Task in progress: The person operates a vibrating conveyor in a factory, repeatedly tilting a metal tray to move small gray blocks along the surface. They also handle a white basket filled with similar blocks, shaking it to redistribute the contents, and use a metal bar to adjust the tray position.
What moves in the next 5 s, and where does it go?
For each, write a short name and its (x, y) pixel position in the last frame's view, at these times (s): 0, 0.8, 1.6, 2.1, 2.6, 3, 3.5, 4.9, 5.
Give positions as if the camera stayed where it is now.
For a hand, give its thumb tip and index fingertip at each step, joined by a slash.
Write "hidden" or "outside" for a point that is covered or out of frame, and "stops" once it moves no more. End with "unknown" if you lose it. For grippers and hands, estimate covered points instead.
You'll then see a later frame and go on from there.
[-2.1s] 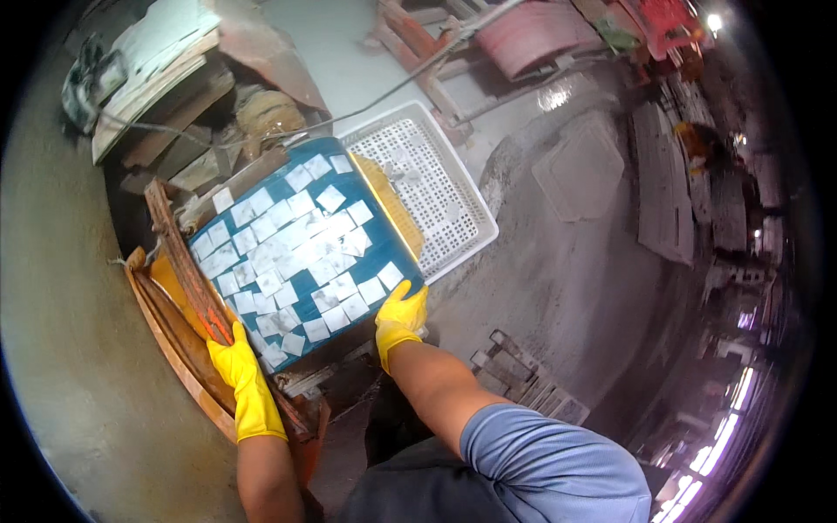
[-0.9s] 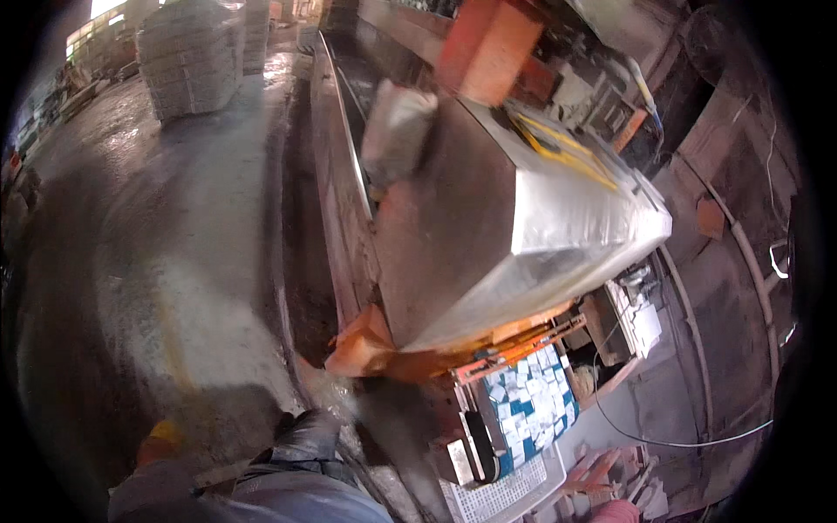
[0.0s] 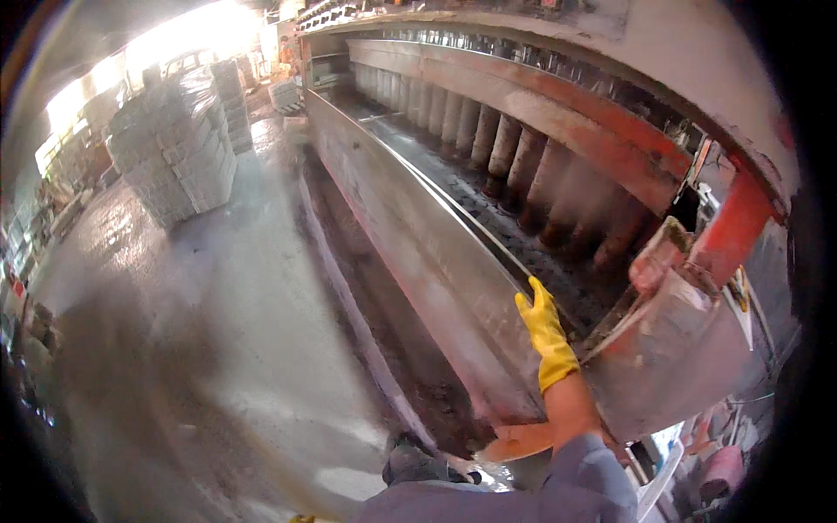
left hand: (311, 503)/(299, 502) (255, 358)/(248, 363) (234, 262)/(232, 266) (234, 230)/(231, 238) (223, 211)/(219, 218) (231, 177)/(230, 181) (239, 172)/(235, 177) (341, 121)/(344, 120) (342, 119)/(345, 120)
right hand: (514, 302)/(531, 281) (417, 204)/(436, 196) (443, 195)/(452, 200) (352, 137)/(361, 127) (356, 129)/(366, 127) (365, 124)/(372, 133) (360, 126)/(362, 134) (331, 115)/(329, 120) (331, 115)/(329, 120)

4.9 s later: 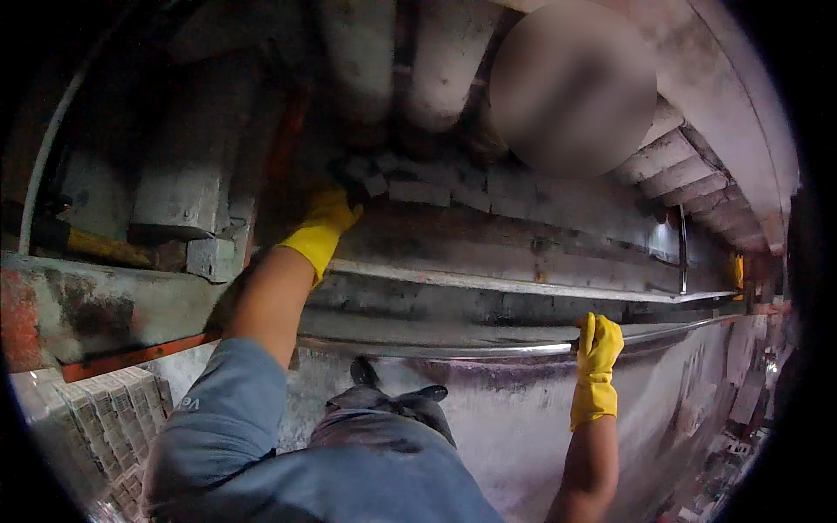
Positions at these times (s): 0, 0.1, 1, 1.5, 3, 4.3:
left hand: (355, 203)/(341, 185) (355, 196)/(343, 183) (340, 162)/(323, 145) (340, 178)/(329, 154) (321, 210)/(309, 197) (292, 245)/(272, 241)
right hand: (589, 315)/(585, 326) (588, 315)/(583, 326) (582, 317)/(580, 326) (584, 311)/(581, 318) (581, 303)/(582, 317) (630, 280)/(637, 271)

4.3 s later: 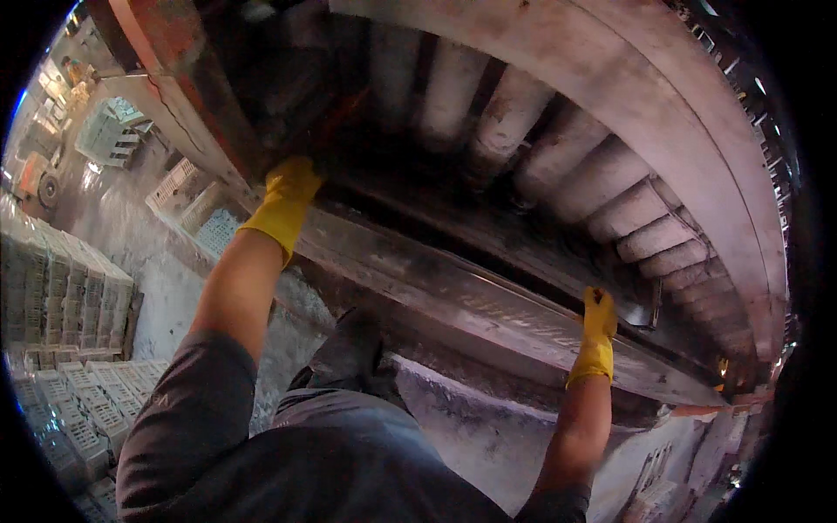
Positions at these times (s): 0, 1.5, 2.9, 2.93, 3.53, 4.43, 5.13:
left hand: (324, 168)/(309, 166) (313, 168)/(299, 162) (307, 163)/(295, 157) (307, 163)/(295, 157) (307, 159)/(297, 156) (309, 155)/(296, 153) (296, 149)/(285, 143)
right hand: (588, 289)/(598, 289) (581, 290)/(593, 298) (583, 287)/(594, 293) (583, 287)/(593, 293) (580, 282)/(585, 290) (582, 283)/(583, 285) (579, 283)/(579, 282)

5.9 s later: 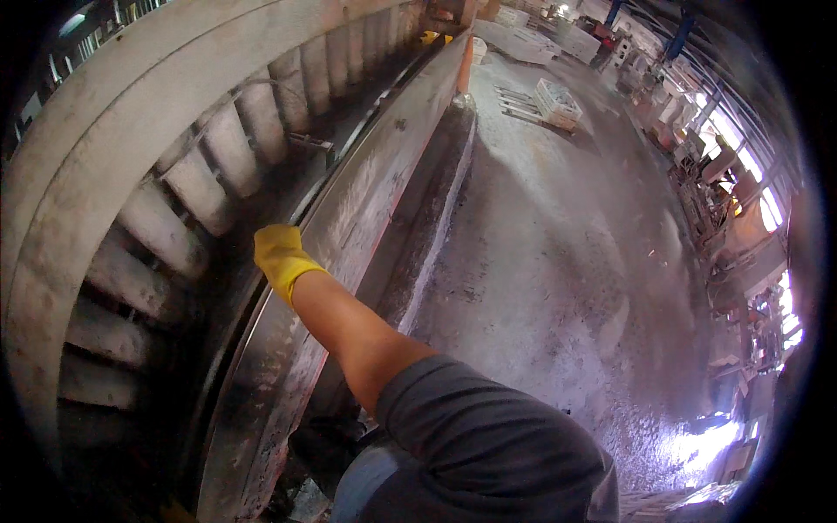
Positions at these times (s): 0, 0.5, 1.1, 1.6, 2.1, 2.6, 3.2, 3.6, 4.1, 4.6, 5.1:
left hand: (164, 473)/(160, 479) (171, 491)/(169, 496) (175, 490)/(173, 494) (183, 490)/(177, 498) (181, 489)/(178, 497) (181, 489)/(178, 497) (181, 490)/(177, 498) stops
right hand: (263, 249)/(265, 247) (262, 253)/(268, 247) (264, 254)/(277, 245) (276, 243)/(290, 230) (277, 238)/(292, 229) (278, 237)/(291, 228) (270, 241)/(285, 234) (265, 245)/(281, 239) (270, 248)/(283, 234) (263, 250)/(278, 235) (272, 247)/(282, 239)

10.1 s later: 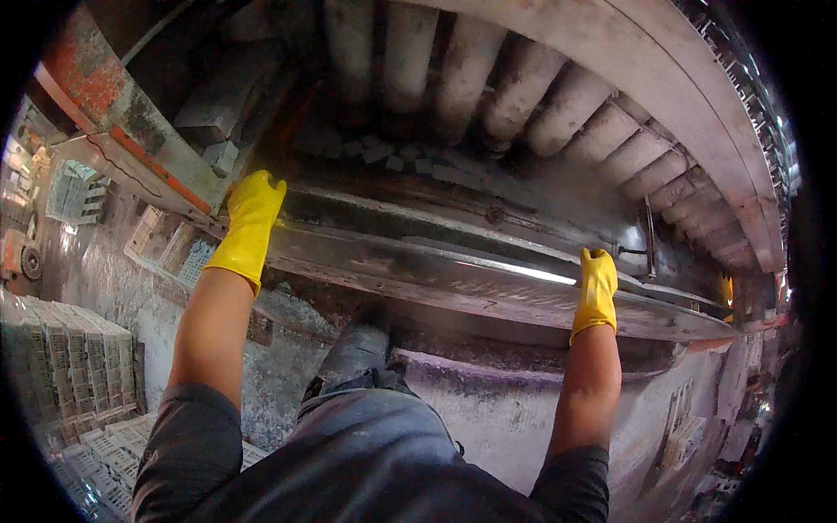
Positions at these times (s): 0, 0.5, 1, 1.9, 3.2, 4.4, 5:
left hand: (281, 183)/(263, 177) (270, 181)/(254, 174) (269, 171)/(252, 167) (276, 156)/(263, 155) (264, 164)/(258, 167) (278, 173)/(265, 171) (271, 172)/(257, 169)
right hand: (582, 247)/(587, 258) (577, 237)/(584, 243) (569, 231)/(579, 235) (572, 220)/(579, 228) (575, 223)/(582, 232) (586, 234)/(591, 243) (581, 226)/(586, 236)

